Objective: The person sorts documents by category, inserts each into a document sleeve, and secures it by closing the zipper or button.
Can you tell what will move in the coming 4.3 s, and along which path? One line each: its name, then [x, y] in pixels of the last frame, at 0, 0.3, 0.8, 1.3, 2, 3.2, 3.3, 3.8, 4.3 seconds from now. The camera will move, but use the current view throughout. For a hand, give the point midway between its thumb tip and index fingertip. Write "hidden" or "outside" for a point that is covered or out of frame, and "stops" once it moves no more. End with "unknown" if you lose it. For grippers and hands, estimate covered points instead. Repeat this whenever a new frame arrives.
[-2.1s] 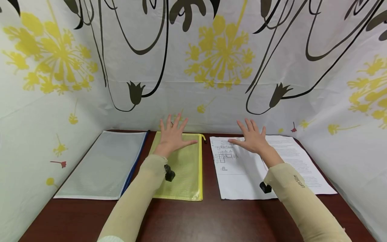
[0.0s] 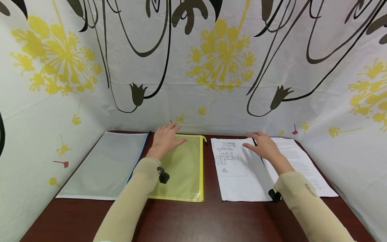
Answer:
left hand: [187, 133] [182, 135] [173, 136] [163, 139] [153, 143] [142, 149] [142, 150] [141, 157] [141, 159]
right hand: [249, 140] [253, 143] [261, 147] [268, 150] [278, 155] [288, 161] stops

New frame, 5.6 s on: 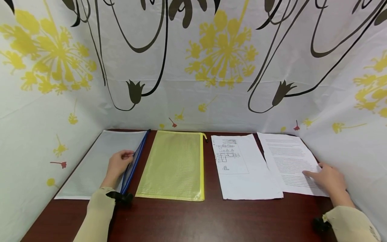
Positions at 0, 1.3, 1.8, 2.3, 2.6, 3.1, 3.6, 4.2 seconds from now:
printed text document: [291, 163] hidden hidden hidden [254, 143] [228, 145] [211, 149] [199, 154]

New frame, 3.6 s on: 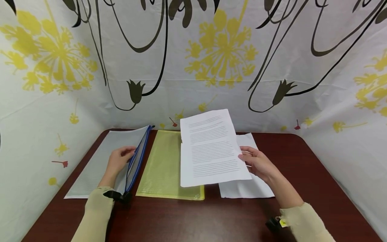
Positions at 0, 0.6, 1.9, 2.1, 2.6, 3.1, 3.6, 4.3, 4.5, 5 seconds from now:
printed text document: [211, 149] [199, 153] [179, 158] [178, 157] [173, 156] [169, 154] [166, 154] [166, 154] stops
right hand: [241, 152] [229, 155] [208, 156] [206, 156] [201, 155] [196, 156] [193, 157] [192, 157] [191, 157] [189, 153]

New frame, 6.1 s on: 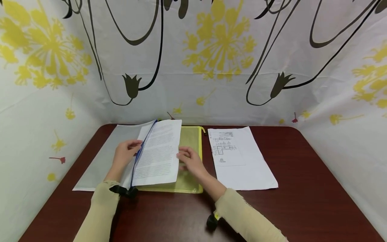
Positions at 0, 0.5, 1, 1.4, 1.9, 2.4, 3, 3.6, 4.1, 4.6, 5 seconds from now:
printed text document: [155, 153] [154, 152] [151, 152] [150, 152] [148, 153] [144, 152] [137, 154] [132, 158] [131, 161] [119, 154] [119, 154]
right hand: [181, 151] [181, 148] [177, 149] [174, 150] [170, 150] [166, 151] [161, 151] [158, 152] [153, 153] stops

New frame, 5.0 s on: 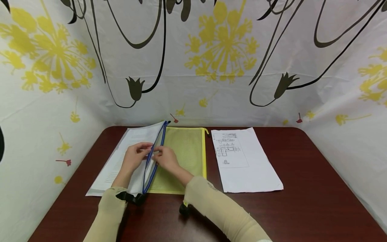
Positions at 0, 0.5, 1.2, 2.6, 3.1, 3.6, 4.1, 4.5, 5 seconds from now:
clear document sleeve with blue zipper: [122, 157] [122, 157] [121, 158] [118, 161] [118, 161] [121, 161] [125, 161] [128, 162] [131, 162]
left hand: [155, 146] [154, 146] [153, 146] [151, 147] [151, 148] [154, 150] [158, 153] [162, 156] [164, 159]
right hand: [156, 154] [156, 154] [161, 152] [170, 125] [173, 126] [177, 126] [177, 129] [178, 132] [180, 133]

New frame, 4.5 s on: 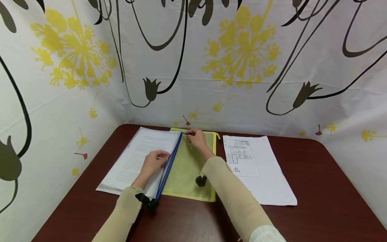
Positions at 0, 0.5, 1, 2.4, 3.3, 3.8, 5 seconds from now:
left hand: [172, 157] [174, 160] [176, 160] [177, 149] stops
right hand: [190, 134] [191, 136] [192, 137] [190, 143] [189, 149] [188, 153] [187, 162]

